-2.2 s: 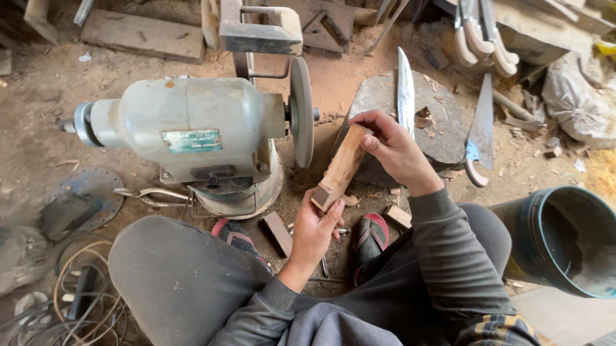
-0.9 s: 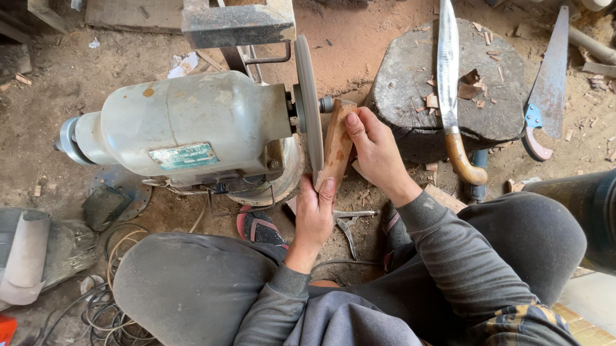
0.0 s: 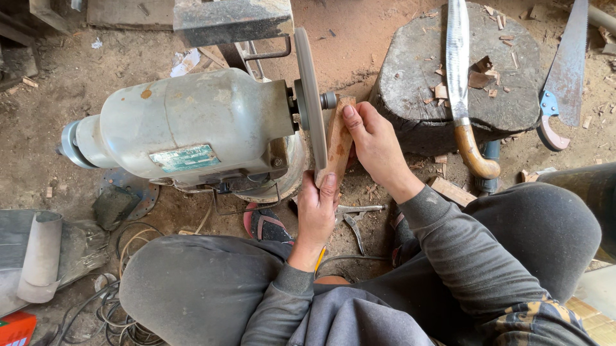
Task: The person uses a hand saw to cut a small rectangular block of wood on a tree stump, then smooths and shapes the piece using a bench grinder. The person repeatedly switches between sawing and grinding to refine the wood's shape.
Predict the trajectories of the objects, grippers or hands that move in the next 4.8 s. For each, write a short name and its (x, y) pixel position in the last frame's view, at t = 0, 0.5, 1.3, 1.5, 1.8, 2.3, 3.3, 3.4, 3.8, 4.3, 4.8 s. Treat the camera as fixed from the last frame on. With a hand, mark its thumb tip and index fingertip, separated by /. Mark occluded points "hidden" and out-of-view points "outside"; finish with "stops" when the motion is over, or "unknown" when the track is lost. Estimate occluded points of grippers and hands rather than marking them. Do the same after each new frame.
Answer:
right hand: (348, 108)/(349, 123) (346, 108)/(349, 124) (343, 110)/(346, 124) (353, 120)/(348, 124) (365, 119)/(357, 100) (355, 117)/(354, 98) (349, 111)/(352, 95) (348, 110)/(351, 95) (351, 109)/(353, 95) (352, 108)/(354, 95) (355, 108)/(360, 94)

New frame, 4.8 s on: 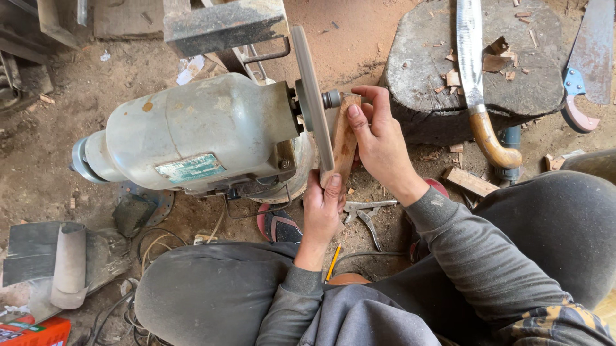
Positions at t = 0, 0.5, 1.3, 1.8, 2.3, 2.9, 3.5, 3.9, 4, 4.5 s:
rectangular wooden handle block: (342, 143) (341, 145) (339, 150) (347, 142) (345, 143) (344, 146) (345, 149) (345, 154) (345, 156) (342, 162)
left hand: (336, 176)/(336, 169) (334, 176)/(336, 173) (339, 188)/(340, 185) (350, 180)/(335, 169) (347, 179)/(344, 177) (346, 182)/(343, 177) (344, 184)/(343, 182) (345, 189)/(345, 186) (345, 191)/(345, 188) (342, 197)/(343, 193)
right hand: (352, 107)/(358, 90) (349, 106)/(352, 92) (344, 118)/(345, 103) (365, 106)/(357, 95) (359, 100)/(354, 99) (357, 103)/(353, 100) (356, 105)/(353, 103) (356, 111)/(354, 109) (356, 112)/(353, 110) (352, 120)/(351, 118)

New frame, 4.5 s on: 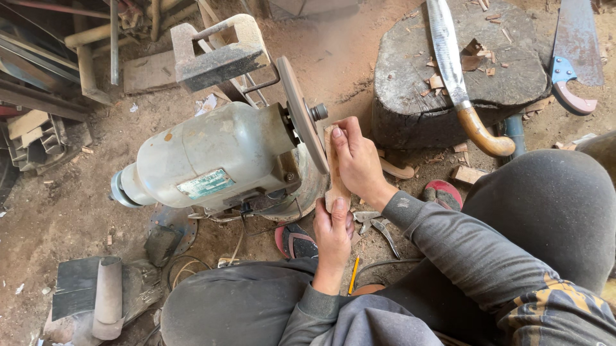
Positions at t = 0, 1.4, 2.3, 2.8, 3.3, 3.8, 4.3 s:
rectangular wooden handle block: (336, 169) (336, 176) (339, 160) (333, 166) (336, 171) (340, 185) (356, 199)
left hand: (340, 201)/(342, 198) (345, 207)/(328, 198) (346, 190)/(342, 190) (342, 194)/(340, 185) (344, 200)/(347, 201) (349, 216)/(352, 211) (371, 234)/(356, 230)
right hand: (337, 129)/(338, 128) (355, 142)/(349, 129) (350, 123)/(336, 137) (337, 120)/(331, 134) (338, 130)/(338, 149) (339, 147)/(344, 166) (368, 163)/(346, 171)

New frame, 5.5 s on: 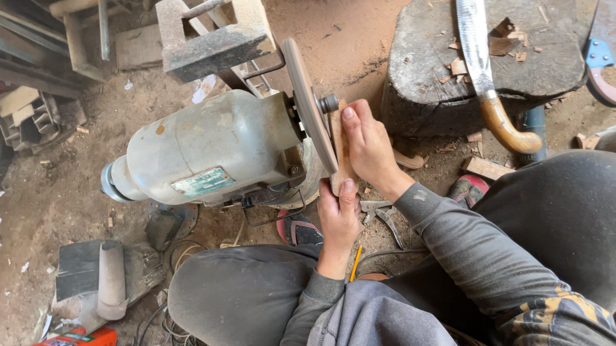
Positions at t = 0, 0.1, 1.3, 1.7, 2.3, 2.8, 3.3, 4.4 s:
rectangular wooden handle block: (340, 148) (340, 150) (350, 192) (383, 182) (377, 160) (360, 141) (354, 135) (348, 133)
left hand: (348, 183)/(346, 177) (347, 185)/(347, 180) (363, 224)/(359, 219) (384, 228)/(354, 198) (381, 198)/(374, 186) (361, 176)/(365, 170) (354, 170)/(362, 163) (348, 168)/(359, 164)
right hand: (350, 110)/(347, 117) (348, 111)/(346, 117) (353, 163)/(354, 160) (392, 162)/(396, 119) (391, 137)/(393, 99) (364, 128)/(368, 93) (357, 121)/(365, 86) (350, 119)/(356, 84)

